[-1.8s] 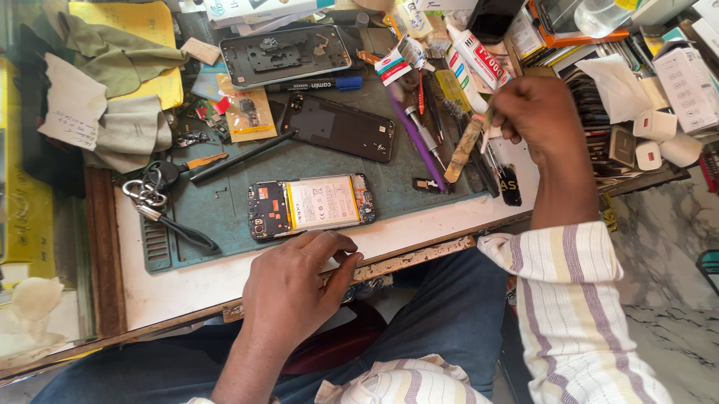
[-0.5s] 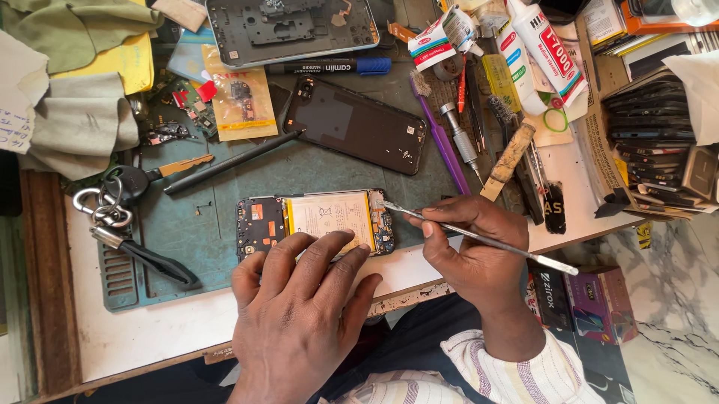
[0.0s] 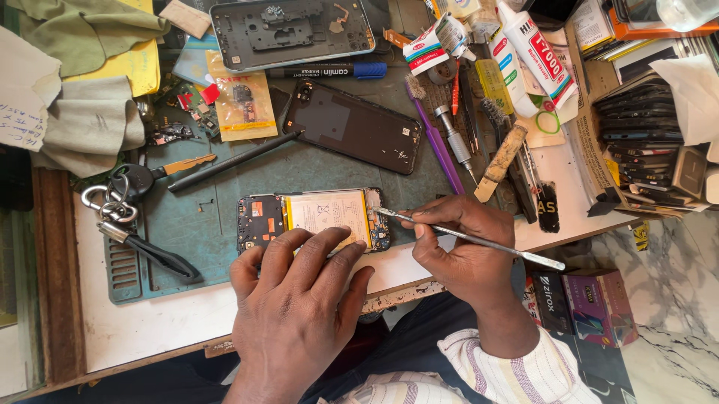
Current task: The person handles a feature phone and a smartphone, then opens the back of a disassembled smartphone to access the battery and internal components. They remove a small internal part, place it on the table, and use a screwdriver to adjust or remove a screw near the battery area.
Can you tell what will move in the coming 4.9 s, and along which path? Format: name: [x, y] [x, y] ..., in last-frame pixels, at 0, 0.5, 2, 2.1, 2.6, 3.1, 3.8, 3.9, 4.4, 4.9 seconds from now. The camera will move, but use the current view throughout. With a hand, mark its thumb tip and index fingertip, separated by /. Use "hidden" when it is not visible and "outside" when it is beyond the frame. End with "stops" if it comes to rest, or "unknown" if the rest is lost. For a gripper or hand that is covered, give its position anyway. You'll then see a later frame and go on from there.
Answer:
thin metal pry tool: [470, 238] [466, 240] [462, 240] [464, 241] [464, 241] [464, 241] [483, 230] [480, 224] [470, 208] [481, 200]
left hand: [365, 274]/[352, 248] [365, 274]/[351, 246] [365, 276]/[353, 248] [366, 275]/[352, 249] [364, 276]/[351, 247] [365, 276]/[352, 247] [364, 276]/[352, 247] [364, 275]/[352, 248] [355, 256]/[304, 193] [354, 260]/[297, 202]
right hand: [415, 224]/[419, 219] [412, 227]/[417, 221] [414, 227]/[415, 221] [414, 226]/[416, 222] [413, 227]/[415, 222] [413, 227]/[415, 222] [433, 212]/[434, 204] [436, 208]/[436, 197] [432, 204]/[427, 195] [429, 201]/[424, 194]

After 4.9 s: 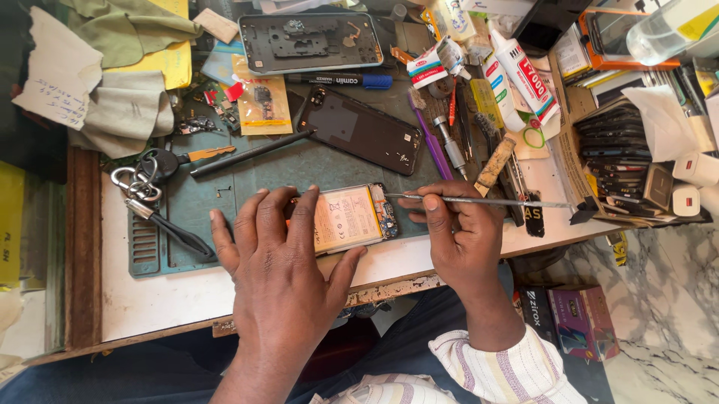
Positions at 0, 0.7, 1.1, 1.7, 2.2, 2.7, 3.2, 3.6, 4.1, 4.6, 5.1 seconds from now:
thin metal pry tool: [475, 200] [466, 170] [466, 172] [465, 171] [462, 177] stops
right hand: [428, 199]/[423, 194] [420, 182]/[415, 182] [417, 182]/[413, 184] [417, 182]/[414, 182] [419, 184]/[412, 185] [417, 186]/[411, 187] stops

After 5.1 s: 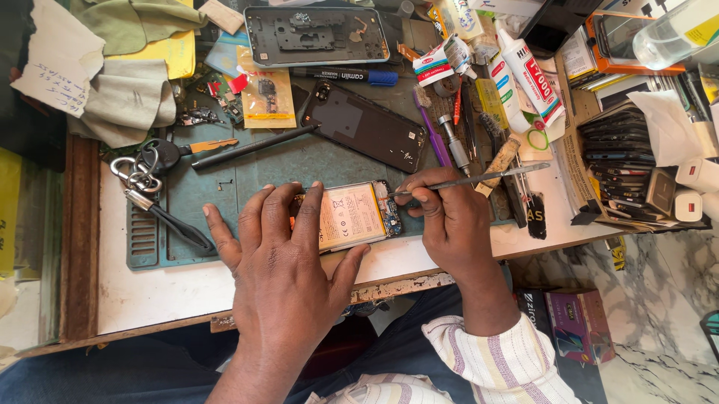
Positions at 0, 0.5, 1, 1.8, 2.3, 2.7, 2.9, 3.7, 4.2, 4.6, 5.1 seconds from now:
thin metal pry tool: [465, 181] [463, 181] [465, 183] [501, 196] [506, 223] [501, 223] [502, 224] [575, 223] [507, 161] [521, 175] [521, 175]
left hand: [360, 250]/[312, 193] [359, 250]/[311, 192] [359, 250]/[311, 192] [361, 251]/[313, 177] [373, 261]/[320, 177] [374, 263]/[326, 184] [375, 261]/[327, 186] [371, 258]/[330, 188] [366, 255]/[327, 189] [362, 251]/[320, 188] [356, 248]/[314, 187]
right hand: [417, 188]/[412, 188] [415, 188]/[414, 187] [416, 188]/[412, 187] [443, 177]/[435, 166] [462, 196]/[448, 192] [459, 199]/[446, 193] [459, 201]/[447, 195] [523, 189]/[509, 164] [488, 165]/[500, 150] [476, 175]/[482, 160] [444, 209]/[449, 190]

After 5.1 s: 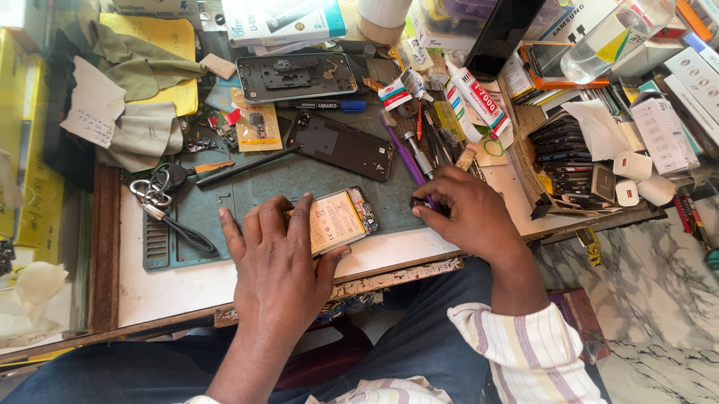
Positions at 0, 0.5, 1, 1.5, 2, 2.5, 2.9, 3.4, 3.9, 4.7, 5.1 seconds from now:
small black phone speaker module: [426, 204] [445, 185] [427, 203] [406, 213] [402, 213] stops
left hand: [340, 249]/[300, 198] [337, 253]/[308, 190] [337, 248]/[312, 184] [343, 247]/[307, 185] [335, 243]/[301, 185] stops
right hand: [417, 211]/[419, 194] [434, 193]/[435, 178] [413, 213]/[415, 195] [391, 222]/[395, 201] [388, 225]/[398, 193] stops

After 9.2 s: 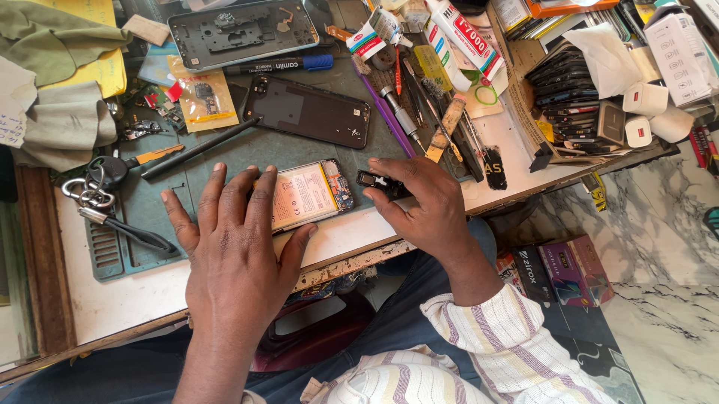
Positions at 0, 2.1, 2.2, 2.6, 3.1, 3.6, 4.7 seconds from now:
small black phone speaker module: [380, 182] [386, 176] [387, 177] [390, 178] [348, 225] [342, 222] [339, 216]
right hand: [367, 194]/[374, 162] [379, 183]/[382, 149] [377, 185]/[382, 153] [379, 183]/[389, 160] [356, 234]/[360, 199] [356, 239]/[359, 198] [351, 228]/[353, 195]

